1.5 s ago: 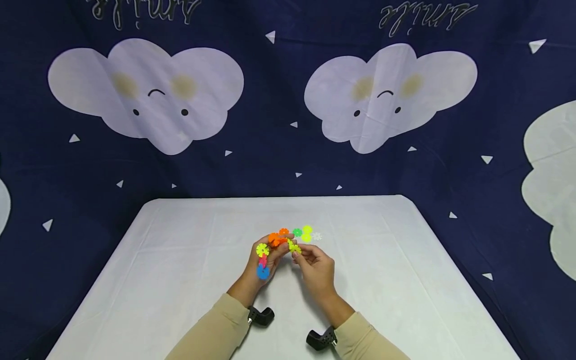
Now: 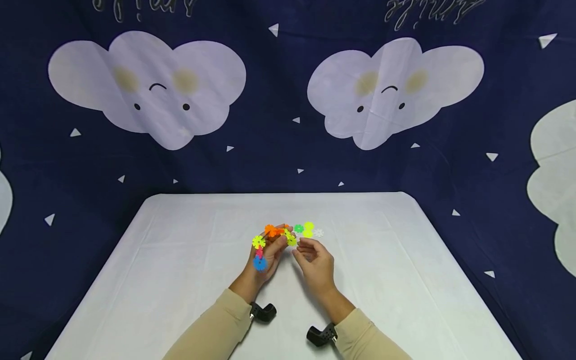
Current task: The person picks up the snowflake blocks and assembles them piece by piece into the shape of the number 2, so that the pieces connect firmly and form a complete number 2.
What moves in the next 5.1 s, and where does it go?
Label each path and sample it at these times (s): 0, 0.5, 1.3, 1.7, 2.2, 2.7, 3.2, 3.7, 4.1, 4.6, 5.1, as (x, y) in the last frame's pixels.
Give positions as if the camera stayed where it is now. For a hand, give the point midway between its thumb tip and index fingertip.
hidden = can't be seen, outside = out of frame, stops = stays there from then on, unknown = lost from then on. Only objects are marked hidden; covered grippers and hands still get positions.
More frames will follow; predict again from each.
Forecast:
white snowflake block: (319, 232) (319, 232) (319, 235) (309, 237) (300, 240) (294, 245) stops
left hand: (287, 230) (284, 229) (284, 228) (283, 229) (282, 229) (281, 227) (280, 227) (282, 228) (286, 230) (285, 229) (297, 239)
right hand: (297, 246) (317, 236) (321, 239) (312, 241) (303, 245) (297, 249) stops

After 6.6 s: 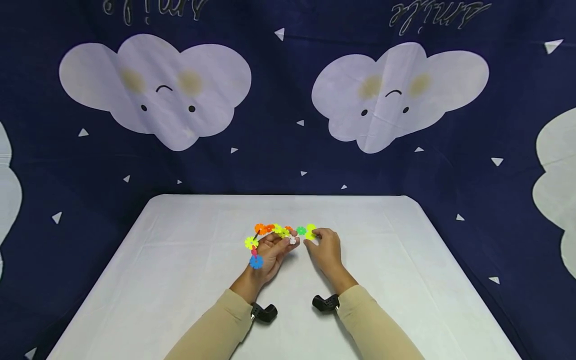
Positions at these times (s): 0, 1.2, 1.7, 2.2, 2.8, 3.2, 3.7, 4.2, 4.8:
white snowflake block: (292, 239) (290, 238) (290, 237) (291, 240) (292, 241) (293, 242) (288, 236) stops
yellow snowflake block: (310, 236) (308, 240) (299, 244) (296, 246) (295, 248) (296, 248) (293, 241) (287, 236) (290, 238)
left hand: (289, 239) (287, 238) (288, 234) (288, 237) (290, 237) (291, 238) (287, 233) (281, 230) (282, 232)
right hand: (309, 237) (308, 241) (301, 248) (298, 250) (297, 250) (297, 251) (303, 246) (310, 238) (309, 228)

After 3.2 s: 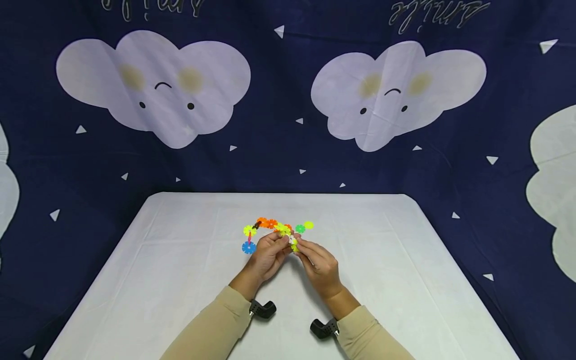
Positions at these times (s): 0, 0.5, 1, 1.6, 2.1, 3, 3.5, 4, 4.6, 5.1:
yellow snowflake block: (285, 231) (280, 227) (274, 225) (276, 225) stops
white snowflake block: (292, 240) (287, 234) (281, 229) stops
yellow snowflake block: (295, 246) (293, 239) (287, 234) (289, 236) stops
yellow snowflake block: (309, 225) (309, 225) (309, 225) (308, 226) (304, 236) (296, 242) stops
left hand: (290, 236) (286, 231) (280, 228) (281, 230) (281, 228) (282, 227) (283, 228) stops
right hand: (297, 249) (303, 243) (309, 235) (308, 226) (305, 239) (299, 246) stops

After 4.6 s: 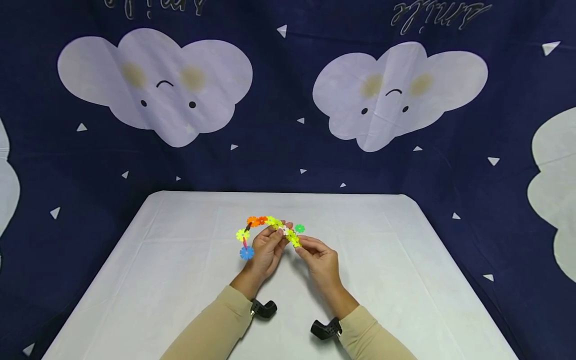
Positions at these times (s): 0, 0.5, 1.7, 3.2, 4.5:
yellow snowflake block: (277, 223) (279, 222) (268, 217) (267, 217) (272, 218)
white snowflake block: (284, 229) (286, 228) (275, 223) stops
yellow snowflake block: (291, 235) (293, 235) (283, 228) stops
green snowflake block: (300, 228) (300, 228) (300, 228) (299, 238) (295, 243)

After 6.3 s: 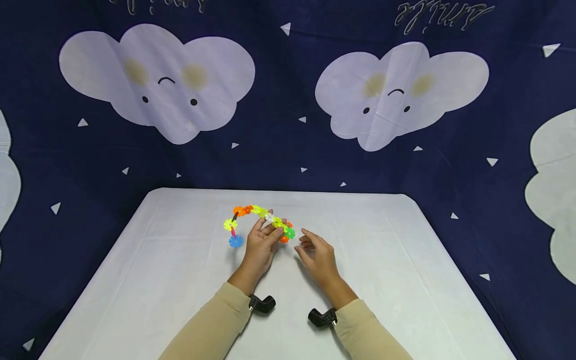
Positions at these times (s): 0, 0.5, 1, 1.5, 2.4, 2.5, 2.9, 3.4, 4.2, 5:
multicolored snowflake block chain: (239, 211) (239, 212) (239, 212) (238, 213) (238, 214) (237, 214) (237, 215) (246, 201) (260, 190) (257, 184)
yellow snowflake block: (263, 213) (263, 213) (263, 213) (261, 212) (262, 213) (262, 213) (262, 214) (269, 208) (282, 202) (276, 199)
white snowflake block: (270, 218) (269, 218) (270, 218) (268, 217) (269, 218) (269, 218) (269, 218) (275, 214) (286, 209) (280, 207)
yellow snowflake block: (277, 222) (277, 222) (277, 222) (275, 221) (276, 223) (277, 223) (277, 223) (282, 222) (291, 224) (284, 222)
left hand: (278, 220) (277, 219) (277, 219) (276, 219) (276, 220) (277, 220) (278, 220) (281, 223) (293, 229) (289, 230)

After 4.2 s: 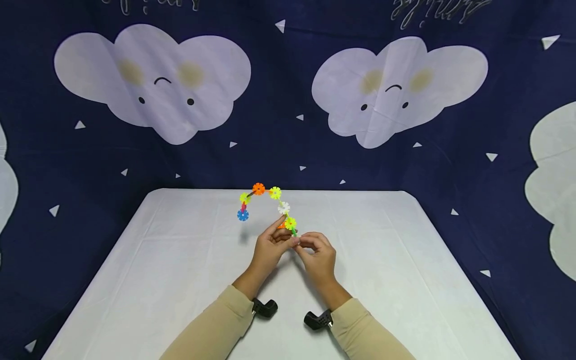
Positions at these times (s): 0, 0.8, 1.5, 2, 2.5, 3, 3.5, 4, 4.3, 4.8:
multicolored snowflake block chain: (258, 189) (254, 184) (253, 173) (261, 179) (271, 182) (276, 183) (277, 185) stops
yellow snowflake block: (280, 201) (274, 198) (268, 191) (274, 196) (281, 200) (284, 200) (285, 201) stops
white snowflake block: (284, 208) (278, 206) (270, 199) (275, 204) (282, 206) (285, 208) stops
yellow snowflake block: (290, 223) (283, 221) (272, 214) (278, 220) (281, 223) (283, 225) stops
green snowflake block: (294, 231) (285, 228) (274, 220) (280, 228) (283, 231) stops
white snowflake block: (297, 238) (288, 238) (276, 230) (282, 236) (283, 241) stops
white snowflake block: hidden hidden (279, 244) (295, 234) (290, 236) stops
left hand: (291, 227) (287, 228) (276, 221) (281, 228) (283, 231) (284, 233) (284, 232) (285, 234) stops
right hand: (297, 243) (292, 244) (281, 247) (296, 234) stops

